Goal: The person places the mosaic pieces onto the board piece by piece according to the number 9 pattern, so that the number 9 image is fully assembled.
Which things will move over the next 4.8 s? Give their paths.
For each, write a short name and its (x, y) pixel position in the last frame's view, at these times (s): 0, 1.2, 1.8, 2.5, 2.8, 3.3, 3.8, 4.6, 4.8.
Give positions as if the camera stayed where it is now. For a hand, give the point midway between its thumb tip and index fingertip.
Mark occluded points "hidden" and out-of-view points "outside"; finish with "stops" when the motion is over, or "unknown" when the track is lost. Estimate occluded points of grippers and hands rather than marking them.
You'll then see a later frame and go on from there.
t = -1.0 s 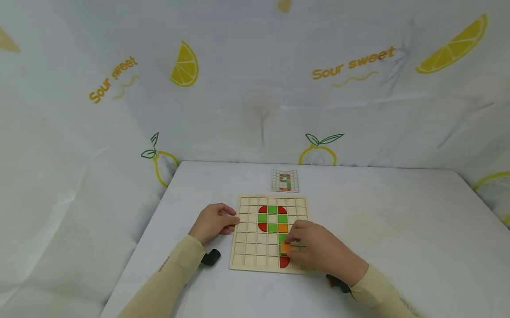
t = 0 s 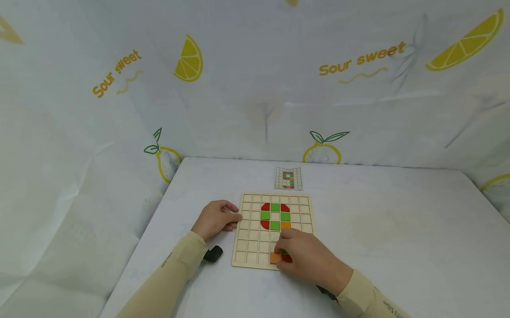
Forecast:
red quarter-circle mosaic piece: (336, 283) (336, 283) (343, 280) (345, 275) (347, 275) (338, 265) (296, 248) (265, 253) (265, 253)
right hand: (283, 263) (335, 277) (346, 289) (349, 280) (354, 281) (347, 273) (305, 256) (274, 258) (273, 259)

